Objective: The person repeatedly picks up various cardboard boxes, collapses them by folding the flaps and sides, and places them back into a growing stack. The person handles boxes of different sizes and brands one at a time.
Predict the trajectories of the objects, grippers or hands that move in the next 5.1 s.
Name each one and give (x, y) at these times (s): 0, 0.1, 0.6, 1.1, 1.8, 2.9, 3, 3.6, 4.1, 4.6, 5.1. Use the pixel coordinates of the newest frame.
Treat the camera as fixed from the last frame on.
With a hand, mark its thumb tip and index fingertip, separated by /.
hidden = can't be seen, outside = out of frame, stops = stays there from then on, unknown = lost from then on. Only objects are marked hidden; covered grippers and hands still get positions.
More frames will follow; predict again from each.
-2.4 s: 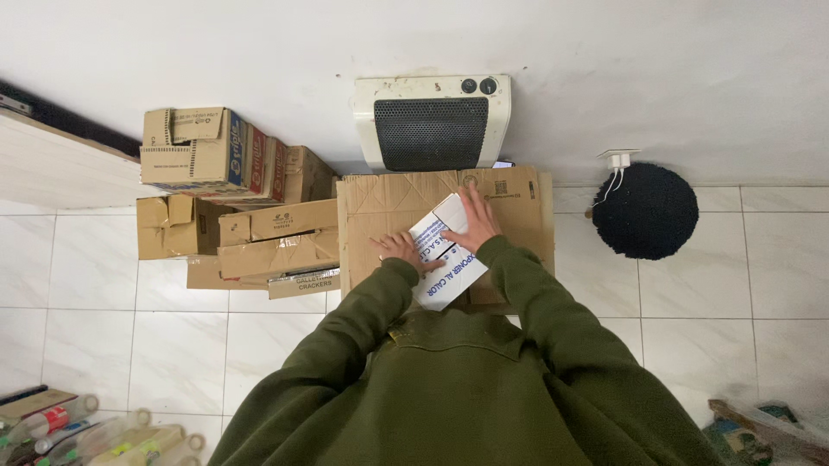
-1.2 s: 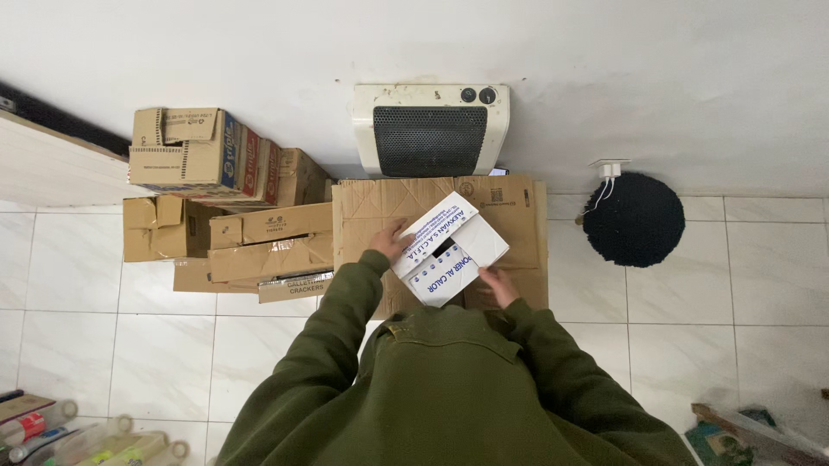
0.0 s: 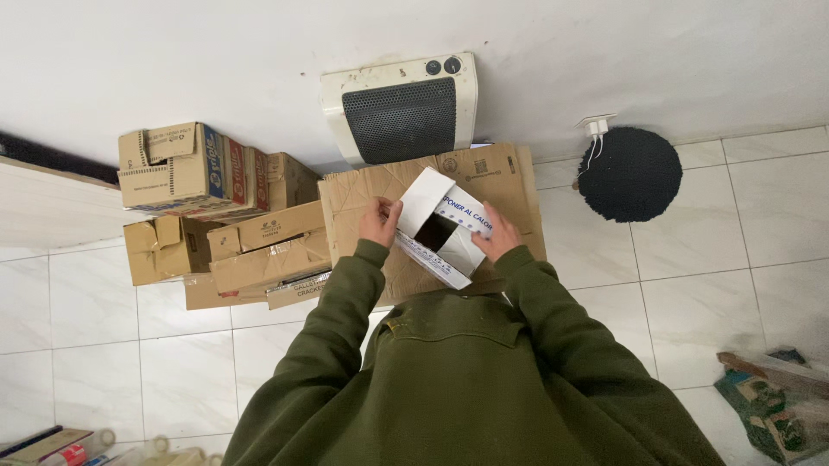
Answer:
small white cardboard box with blue lettering: (443, 229) (444, 233) (441, 227) (449, 230) (438, 228) (437, 224) (437, 218) (448, 212) (443, 211) (431, 246) (438, 246)
left hand: (402, 200)/(392, 203) (413, 222)/(413, 225) (392, 221)/(379, 215) (428, 256)/(450, 229) (397, 241)/(403, 240) (425, 219)/(407, 176) (407, 203)/(385, 162) (430, 187)/(426, 140) (434, 215)/(422, 174) (421, 229)/(382, 215) (447, 218)/(426, 201)
right hand: (471, 234)/(484, 204) (480, 219)/(482, 203) (505, 187)/(502, 191) (504, 201)/(495, 187) (496, 265)/(495, 261) (469, 301)/(455, 263) (461, 284)/(457, 257) (444, 241)/(464, 205) (436, 220)/(472, 192) (435, 221)/(459, 187) (466, 202)/(463, 183)

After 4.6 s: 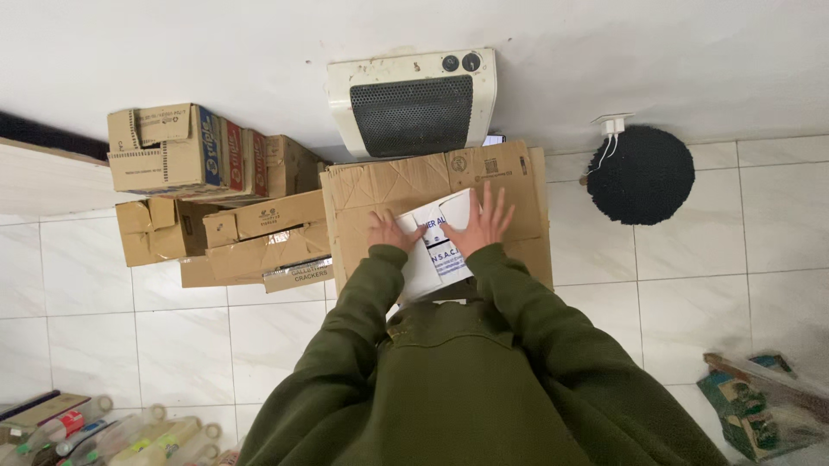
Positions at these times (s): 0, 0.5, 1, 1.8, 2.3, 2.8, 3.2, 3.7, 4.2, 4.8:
small white cardboard box with blue lettering: (437, 246) (443, 247) (446, 235) (437, 200) (428, 224) (428, 230) (427, 230) (434, 233) (421, 231) (329, 280)
left hand: (427, 227)/(387, 208) (454, 216)/(434, 198) (467, 238)/(452, 195) (447, 244)/(444, 240) (467, 198)/(455, 179) (448, 227)/(448, 189) (445, 188)/(438, 186) (434, 216)/(431, 202) (395, 249)/(375, 233) (323, 301)/(286, 292)
right hand: (443, 222)/(471, 188) (477, 205)/(475, 184) (471, 234)/(489, 209) (459, 208)/(477, 171) (468, 215)/(476, 176) (470, 224)/(476, 188) (459, 230)/(462, 198) (459, 240)/(493, 214) (453, 217)/(474, 209) (359, 277)/(377, 242)

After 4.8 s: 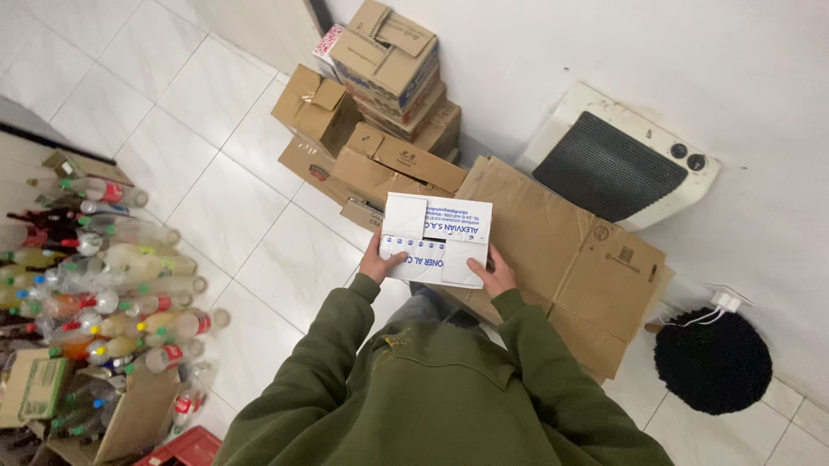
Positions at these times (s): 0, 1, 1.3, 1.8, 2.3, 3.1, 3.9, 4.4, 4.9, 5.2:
small white cardboard box with blue lettering: (435, 241) (374, 128) stops
medium creased brown cardboard box: (551, 261) (551, 261) (551, 261) (551, 261) (551, 261) (549, 269) (561, 288) (569, 270) (581, 278) (584, 280)
left hand: (414, 252)/(384, 224) (350, 151)/(339, 129) (341, 145)/(339, 126) (338, 162)/(328, 150) (408, 245)/(405, 242) (457, 235)/(449, 214) (432, 186)/(444, 201) (509, 234)/(491, 191) (487, 238)/(522, 202) (491, 232)/(508, 198)
right hand: (463, 256)/(486, 241) (372, 180)/(403, 165) (366, 173)/(399, 156) (386, 209)/(419, 204) (480, 318)/(506, 330) (602, 347)/(620, 349) (741, 424)/(697, 357) (625, 330)/(637, 350) (670, 302)/(696, 264) (575, 281)/(638, 248)

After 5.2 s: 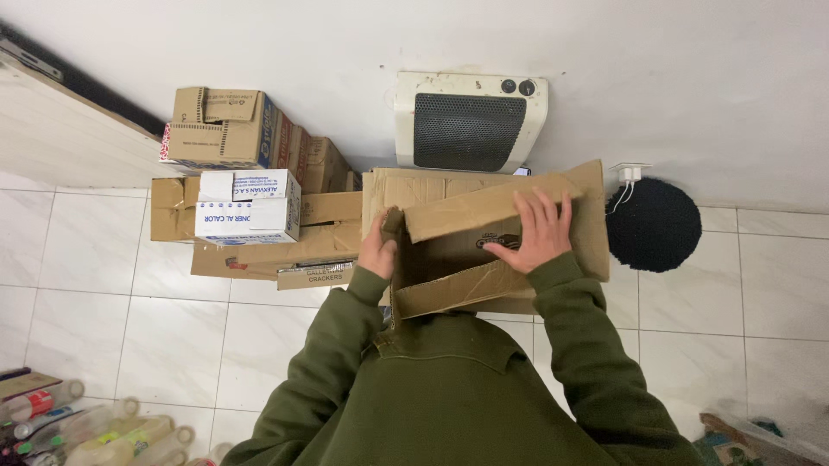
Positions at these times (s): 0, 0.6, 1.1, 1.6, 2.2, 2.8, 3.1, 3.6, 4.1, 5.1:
medium creased brown cardboard box: (486, 246) (476, 253) (479, 246) (476, 234) (471, 249) (464, 267) (463, 261) (465, 256) (460, 256) (457, 250)
left hand: (394, 245)/(391, 207) (453, 258)/(443, 208) (470, 209)/(468, 189) (433, 218)/(406, 192) (472, 314)/(460, 326) (476, 280)/(493, 225) (486, 231)/(487, 210) (490, 282)/(507, 234) (393, 200)/(384, 205) (384, 255)/(376, 246)
right hand: (481, 249)/(514, 192) (542, 241)/(587, 215) (498, 278)/(497, 251) (519, 272)/(526, 272) (507, 272)/(513, 222) (514, 248)/(538, 219) (539, 240)/(552, 213) (531, 271)/(545, 245) (555, 236)/(540, 239) (460, 306)/(495, 247)

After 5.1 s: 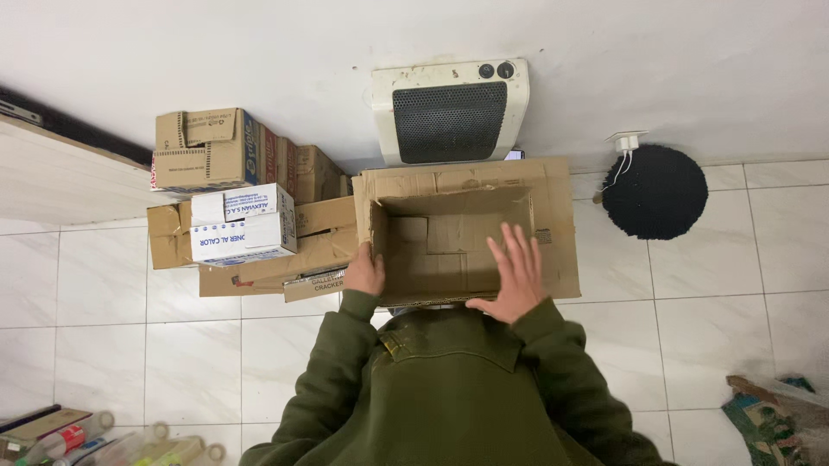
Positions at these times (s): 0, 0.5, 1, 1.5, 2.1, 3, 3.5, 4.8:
medium creased brown cardboard box: (453, 243) (449, 250) (458, 253) (449, 243) (448, 227) (445, 260) (443, 261) (440, 254)
left hand: (381, 256)/(372, 248) (376, 262)/(359, 234) (457, 261)/(447, 216) (453, 194)/(440, 205) (425, 244)/(408, 197) (494, 307)/(479, 318) (478, 252)/(475, 220) (390, 274)/(359, 256)
right hand: (460, 301)/(489, 237) (478, 272)/(463, 234) (523, 249)/(551, 225) (512, 276)/(509, 241) (502, 249)/(529, 247) (477, 249)/(500, 216) (504, 237)/(515, 214) (484, 251)/(497, 236)

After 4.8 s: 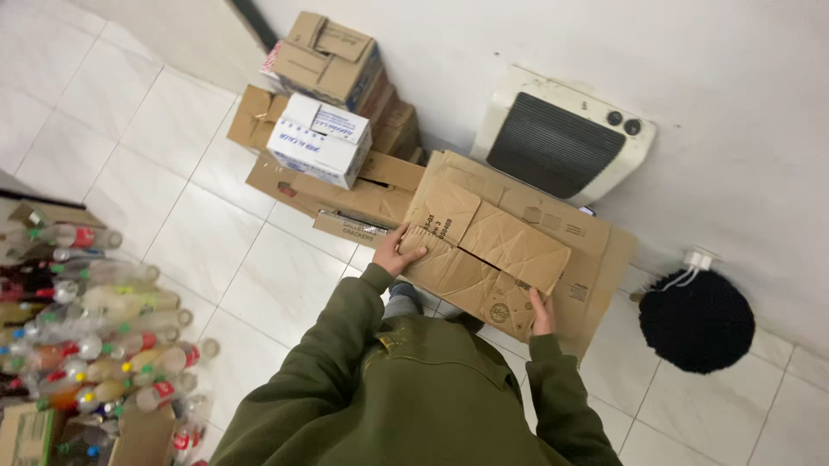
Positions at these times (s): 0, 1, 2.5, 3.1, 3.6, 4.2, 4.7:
medium creased brown cardboard box: (482, 259) (266, 182) (264, 112) stops
left hand: (430, 250)/(410, 220) (191, 190)/(187, 176) (230, 102)/(232, 101) (223, 125)/(226, 126) (298, 243)/(303, 239) (389, 277)/(389, 269) (437, 257)/(428, 245)
right hand: (527, 277)/(543, 272) (316, 219)/(342, 191) (232, 123)/(275, 121) (266, 178)/(297, 186) (334, 287)/(360, 297) (444, 342)/(465, 348) (527, 330)/(549, 343)

